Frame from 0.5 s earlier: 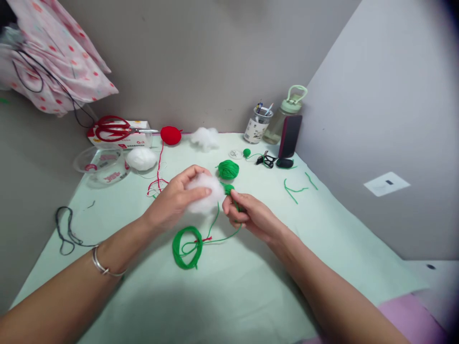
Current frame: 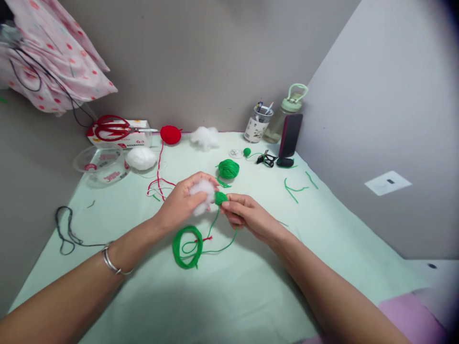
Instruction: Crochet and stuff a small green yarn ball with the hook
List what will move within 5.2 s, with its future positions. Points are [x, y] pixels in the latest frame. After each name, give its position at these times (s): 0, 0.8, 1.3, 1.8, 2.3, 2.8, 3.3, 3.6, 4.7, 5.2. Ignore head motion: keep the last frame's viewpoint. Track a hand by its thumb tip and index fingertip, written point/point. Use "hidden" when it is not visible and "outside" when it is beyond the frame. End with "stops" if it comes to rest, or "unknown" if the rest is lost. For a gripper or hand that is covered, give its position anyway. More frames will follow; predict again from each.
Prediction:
white stuffing wad: [203, 196] [203, 194] [205, 199] [203, 205] [204, 196] [231, 203] [217, 205] [217, 206] [214, 209] [212, 216]
left hand: [211, 196]/[215, 190] [222, 196]/[209, 194] [224, 198]/[216, 200] [224, 203]/[218, 205] [218, 189]/[213, 188] [226, 205]/[235, 198] [222, 203]/[220, 196] [221, 201]/[220, 195] [217, 184]/[220, 198] [218, 204]/[212, 200]
right hand: [219, 200]/[226, 213] [223, 200]/[229, 212] [223, 203]/[226, 212] [220, 207]/[223, 216] [224, 204]/[230, 212] [226, 208]/[235, 213] [229, 201]/[227, 207] [230, 203]/[224, 208] [230, 210]/[236, 212] [221, 210]/[225, 214]

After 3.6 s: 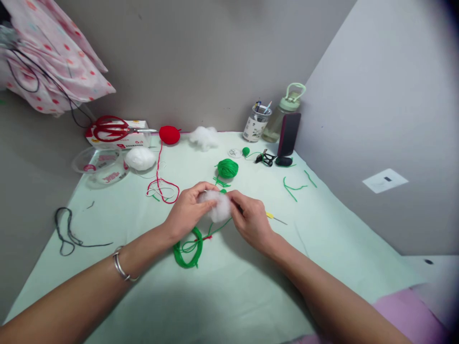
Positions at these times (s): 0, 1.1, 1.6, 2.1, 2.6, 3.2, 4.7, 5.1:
white stuffing wad: [217, 205] [214, 208] [212, 215] [216, 218] [211, 218] [211, 213] stops
small green crocheted piece: [224, 192] [225, 192] [218, 196] [222, 196] [218, 199] [224, 207] [221, 195] [217, 198]
left hand: [221, 200]/[219, 194] [217, 183]/[219, 197] [218, 204]/[212, 199] [228, 200]/[217, 200] [221, 199]/[209, 201] [222, 203]/[213, 203] [227, 200]/[214, 200] [219, 200]/[209, 203]
right hand: [229, 202]/[223, 207] [230, 209]/[235, 211] [221, 209]/[225, 213] [226, 204]/[231, 208] [223, 213]/[225, 213] [223, 216]/[230, 218] [224, 208]/[230, 214] [224, 212]/[228, 215]

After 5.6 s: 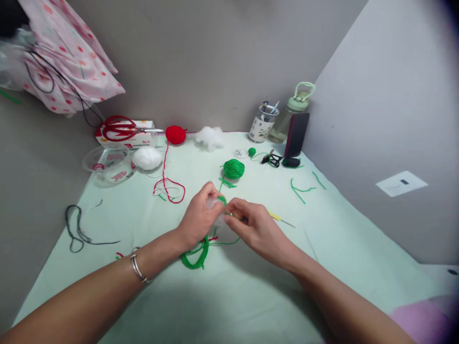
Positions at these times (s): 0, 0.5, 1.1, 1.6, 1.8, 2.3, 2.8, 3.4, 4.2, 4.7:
white stuffing wad: [217, 215] [216, 207] [223, 216] [218, 219] [220, 213] [218, 223] [227, 219] [232, 225] [220, 218] [228, 218]
small green crocheted piece: [222, 201] [218, 193] [228, 198] [227, 201] [228, 198] [224, 202] [230, 199] [232, 200] [224, 197] [231, 198]
left hand: [224, 203]/[214, 201] [224, 195]/[210, 198] [233, 197]/[222, 204] [232, 200]/[219, 200] [234, 199]/[227, 194] [233, 204]/[221, 199] [237, 203]/[224, 200] [238, 202]/[226, 201] [227, 197]/[220, 194] [232, 198]/[223, 197]
right hand: [226, 214]/[232, 221] [240, 197]/[248, 210] [232, 205]/[238, 215] [230, 214]/[238, 218] [229, 209]/[236, 217] [228, 219]/[232, 220] [233, 209]/[239, 214] [232, 206]/[242, 214] [239, 197]/[245, 203] [232, 204]/[239, 211]

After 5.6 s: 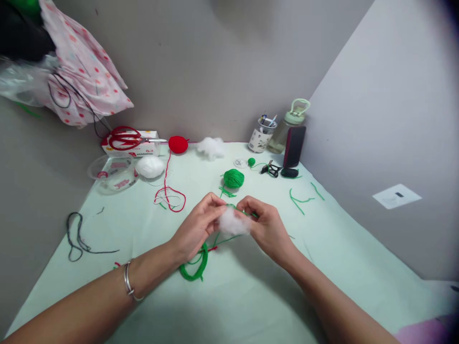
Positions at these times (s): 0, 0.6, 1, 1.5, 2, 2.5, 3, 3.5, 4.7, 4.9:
white stuffing wad: [233, 223] [233, 229] [224, 227] [236, 210] [224, 218] [234, 220] [220, 228] [234, 224] [222, 218] [225, 220]
small green crocheted piece: [232, 206] [228, 208] [223, 211] [226, 210] [230, 208] [233, 207] [222, 211] [230, 210] [225, 208] [229, 208]
left hand: [230, 205]/[223, 209] [233, 212]/[224, 209] [229, 212]/[219, 210] [240, 220]/[229, 212] [242, 219]/[223, 215] [231, 204]/[228, 210] [225, 216]/[221, 210] [237, 215]/[226, 210] [229, 213]/[224, 207] [235, 213]/[227, 209]
right hand: [234, 212]/[241, 219] [231, 213]/[243, 225] [235, 233]/[232, 230] [237, 213]/[242, 219] [228, 228]/[232, 235] [236, 220]/[243, 226] [230, 226]/[236, 233] [236, 216]/[243, 224] [227, 215]/[233, 233] [232, 216]/[241, 229]

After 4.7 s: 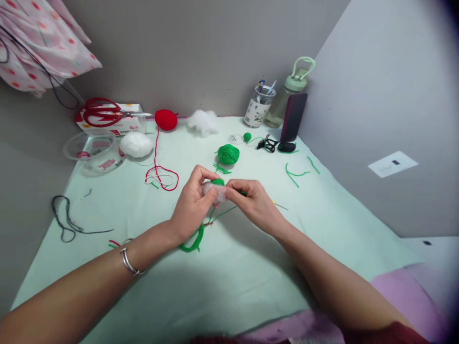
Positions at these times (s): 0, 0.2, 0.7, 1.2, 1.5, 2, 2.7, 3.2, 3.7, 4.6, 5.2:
white stuffing wad: [215, 193] [218, 195] [216, 199] [218, 194] [209, 189] [213, 196] [226, 188] [219, 193] [217, 196] [213, 198] [218, 192]
right hand: [220, 189]/[227, 207] [226, 191]/[235, 203] [223, 202]/[226, 206] [227, 190]/[230, 203] [219, 196]/[223, 208] [224, 192]/[226, 188] [235, 191]/[243, 199] [221, 190]/[233, 202] [224, 198]/[229, 206] [222, 201]/[227, 205] [220, 189]/[229, 203]

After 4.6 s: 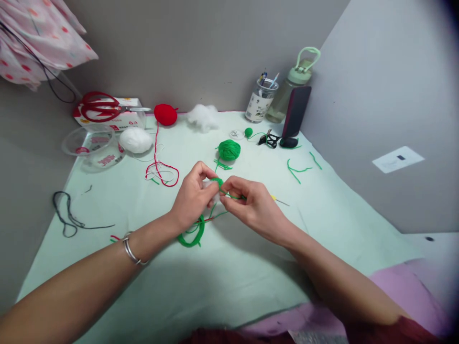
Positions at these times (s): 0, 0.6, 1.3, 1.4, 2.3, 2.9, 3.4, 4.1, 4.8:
white stuffing wad: [214, 194] [219, 188] [212, 186] [214, 189] [213, 191] [221, 190] [222, 183] [215, 188] [212, 184]
right hand: [224, 197]/[228, 201] [221, 184]/[230, 199] [225, 174]/[231, 182] [218, 180]/[228, 193] [221, 194]/[229, 200] [225, 184]/[230, 198] [227, 185]/[236, 193] [221, 192]/[232, 198] [220, 193]/[222, 205]

